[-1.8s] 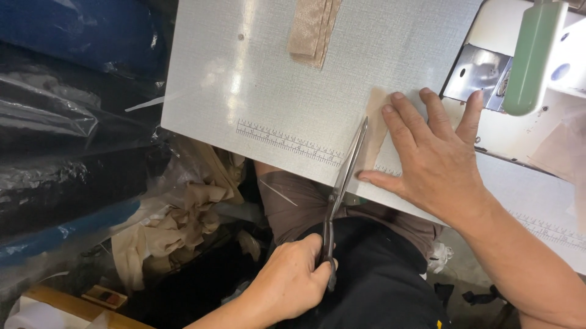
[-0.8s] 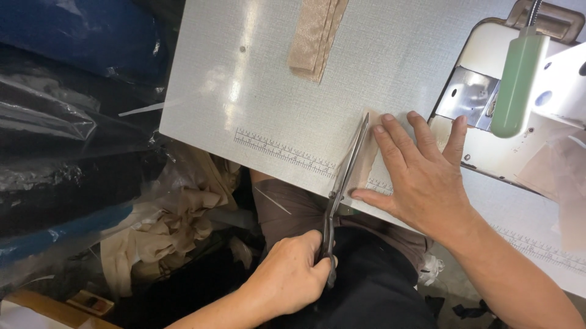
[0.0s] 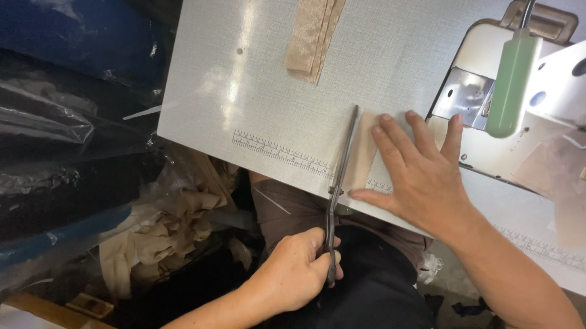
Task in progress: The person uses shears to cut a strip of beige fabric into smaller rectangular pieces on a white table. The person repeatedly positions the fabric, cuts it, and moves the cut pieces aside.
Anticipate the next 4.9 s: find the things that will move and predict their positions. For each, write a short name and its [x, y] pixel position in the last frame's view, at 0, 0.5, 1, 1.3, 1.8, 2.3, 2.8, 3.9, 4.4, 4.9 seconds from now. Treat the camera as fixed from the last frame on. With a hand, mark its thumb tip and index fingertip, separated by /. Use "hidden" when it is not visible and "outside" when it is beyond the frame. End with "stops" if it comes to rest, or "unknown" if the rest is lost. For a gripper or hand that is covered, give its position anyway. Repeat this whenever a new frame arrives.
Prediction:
large metal shears: [335, 192] [229, 144] [204, 93] stops
narrow beige fabric strip: [363, 155] [374, 149] [373, 153] [314, 104] [309, 20] outside [340, 35] stops
wide beige fabric piece: hidden hidden hidden hidden hidden outside outside [472, 283] [452, 304] [433, 279]
left hand: [332, 256]/[340, 253] [235, 210]/[220, 221] [223, 157]/[207, 146] [298, 142]/[282, 95] [284, 45]/[286, 31] [344, 44]/outside [547, 220]/[580, 224] [376, 199]/[403, 197] [365, 196]/[384, 170] [251, 168]/[238, 148]
right hand: [350, 200]/[377, 128] [308, 245]/[301, 207] [381, 122]/[384, 117] [325, 84]/[330, 61] outside outside outside [530, 272]/[539, 262] [392, 249]/[399, 231] [392, 211]/[390, 183]

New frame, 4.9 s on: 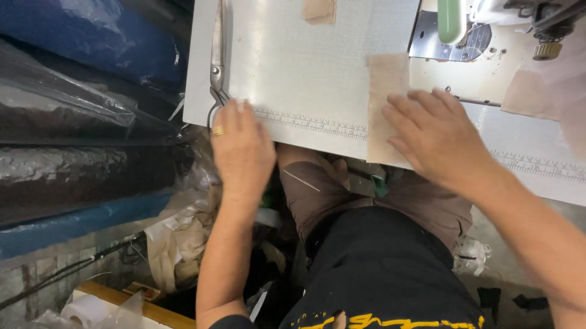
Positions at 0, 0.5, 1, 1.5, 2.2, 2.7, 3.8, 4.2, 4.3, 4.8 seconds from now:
large metal shears: [217, 72] [215, 80] [288, 182] [319, 165] [336, 153] [299, 205] [326, 181] [326, 177] [328, 173] [338, 160]
wide beige fabric piece: [388, 108] [353, 70] [340, 58] [354, 41] [368, 41] [338, 26] [328, 29] [328, 34] [330, 38] [341, 43]
left hand: [261, 119]/[248, 101] [228, 127]/[220, 134] [277, 229]/[260, 231] [306, 219]/[289, 220] [336, 207]/[328, 208] [291, 256]/[276, 253] [324, 241]/[306, 243] [328, 235]/[309, 240] [330, 232]/[310, 237] [337, 219]/[319, 225]
right hand: [393, 140]/[383, 110] [368, 116]/[374, 70] [369, 135]/[372, 84] [364, 130]/[382, 73] [367, 130]/[387, 75] [364, 121]/[389, 60] [364, 129]/[388, 71] [364, 133]/[387, 75] [364, 136]/[387, 78] [362, 145]/[386, 87]

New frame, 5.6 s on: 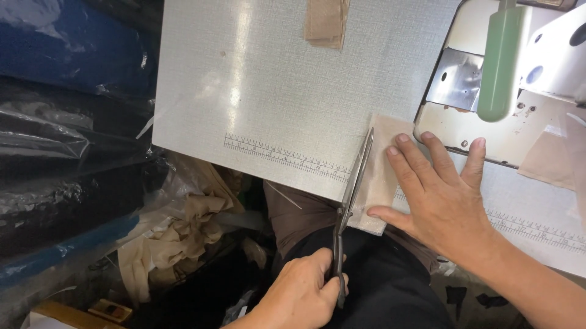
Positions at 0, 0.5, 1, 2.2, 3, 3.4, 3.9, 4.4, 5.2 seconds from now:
large metal shears: [344, 212] [348, 209] [350, 201] [276, 198] [260, 216] [264, 225] [259, 211] [256, 205] [307, 216]
wide beige fabric piece: [379, 175] [381, 177] [381, 177] [376, 164] [342, 154] [362, 127] [371, 82] [397, 19] [375, 41]
left hand: [343, 275]/[344, 273] [347, 272]/[351, 268] [350, 264]/[355, 260] [281, 260]/[289, 240] [266, 277]/[271, 252] [255, 281]/[239, 287] [256, 269]/[250, 273] [260, 263]/[266, 242] [308, 275]/[311, 248]
right hand: [365, 211]/[395, 152] [366, 216]/[394, 156] [366, 217]/[393, 157] [365, 197]/[381, 174] [373, 144]/[362, 132] [380, 122]/[383, 87] [375, 102]/[394, 47] [374, 65]/[399, 18] outside

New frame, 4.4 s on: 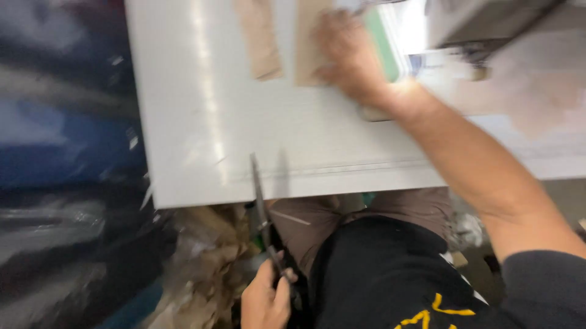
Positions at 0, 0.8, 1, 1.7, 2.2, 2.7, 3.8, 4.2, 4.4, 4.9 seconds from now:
large metal shears: [265, 224] [310, 216] [311, 214] [309, 154] [292, 144] [281, 226] [279, 233] [284, 240] [284, 232] [284, 229]
wide beige fabric piece: [313, 38] [304, 58] stops
wide beige fabric piece: [542, 91] [513, 71] [509, 62] [419, 107] [362, 135] [343, 135] [336, 116] [341, 137] [345, 141] [345, 140]
left hand: [286, 272]/[285, 255] [330, 266]/[325, 244] [330, 263]/[325, 244] [322, 208]/[328, 212] [309, 196]/[311, 208] [283, 283]/[273, 282] [290, 284]/[276, 294] [285, 295]/[273, 299] [285, 290]/[274, 294] [284, 287]/[272, 290]
right hand: [314, 77]/[316, 38] [532, 83]/[537, 77] [542, 74]/[538, 66] unknown

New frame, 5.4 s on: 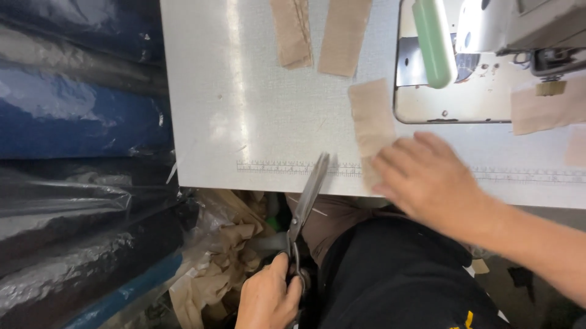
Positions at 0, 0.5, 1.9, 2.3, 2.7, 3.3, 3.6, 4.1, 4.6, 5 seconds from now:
large metal shears: [297, 222] [302, 218] [275, 238] [276, 241] [312, 245] [328, 237] [329, 237] [331, 232] [333, 227] [334, 222]
wide beige fabric piece: [375, 133] [376, 144] [352, 132] [357, 131] [355, 133] [363, 133] [362, 134] [362, 138] [361, 143] [360, 148]
left hand: [297, 277]/[282, 282] [300, 275]/[286, 280] [273, 291]/[258, 297] [271, 294]/[258, 294] [309, 303]/[295, 300] [333, 294]/[323, 298] [332, 295]/[335, 288] [337, 291]/[335, 293] [340, 287]/[329, 295] [343, 280]/[331, 291]
right hand: [372, 189]/[371, 162] [403, 197]/[402, 185] [357, 153]/[372, 96] [385, 146]/[399, 110] [359, 169]/[372, 103] [360, 169]/[380, 110] [363, 170]/[379, 109] [362, 174]/[377, 112] [359, 180]/[375, 117] [360, 184]/[375, 121]

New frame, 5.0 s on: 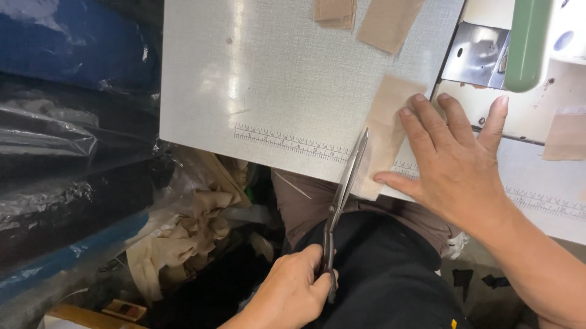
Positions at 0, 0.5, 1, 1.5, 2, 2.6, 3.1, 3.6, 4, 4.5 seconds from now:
large metal shears: [333, 211] [339, 203] [343, 197] [347, 187] [353, 174] [280, 187] [315, 207] [312, 204] [302, 203] [298, 202]
wide beige fabric piece: [385, 138] [383, 143] [384, 147] [381, 154] [383, 154] [414, 110] [424, 178] [449, 158] [385, 113] [399, 43]
left hand: [332, 274]/[319, 283] [337, 268]/[329, 276] [342, 261]/[337, 272] [346, 250]/[352, 255] [349, 240]/[357, 242] [302, 244]/[304, 225] [318, 265]/[326, 251] [317, 261]/[322, 243] [312, 262]/[317, 243] [308, 256]/[309, 236]
right hand: [373, 178]/[409, 112] [371, 183]/[406, 117] [371, 186]/[405, 123] [373, 190]/[403, 128] [375, 195]/[401, 129] [399, 98]/[422, 50] [384, 162]/[387, 125] [462, 110]/[464, 97] [396, 72]/[392, 89] [379, 91]/[402, 49]

